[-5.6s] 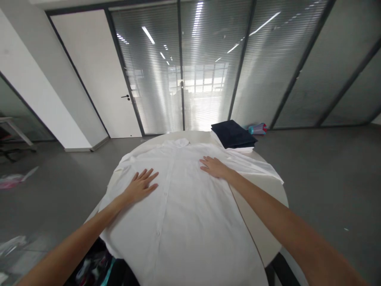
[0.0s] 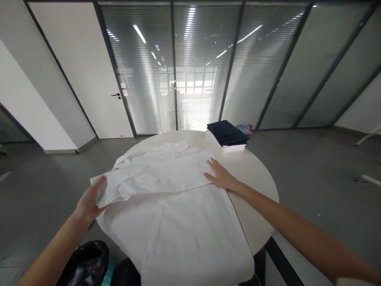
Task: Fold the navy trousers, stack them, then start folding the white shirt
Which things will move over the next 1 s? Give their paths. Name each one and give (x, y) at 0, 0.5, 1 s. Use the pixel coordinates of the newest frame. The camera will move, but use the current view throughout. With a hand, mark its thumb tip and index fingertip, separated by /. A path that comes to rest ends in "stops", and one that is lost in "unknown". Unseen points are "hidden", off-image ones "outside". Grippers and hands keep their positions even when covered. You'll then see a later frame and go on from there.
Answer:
white long-sleeved shirt: (176, 205) (177, 205) (177, 192)
right hand: (203, 175)/(208, 162) (202, 176)/(203, 164) (189, 147)/(194, 144)

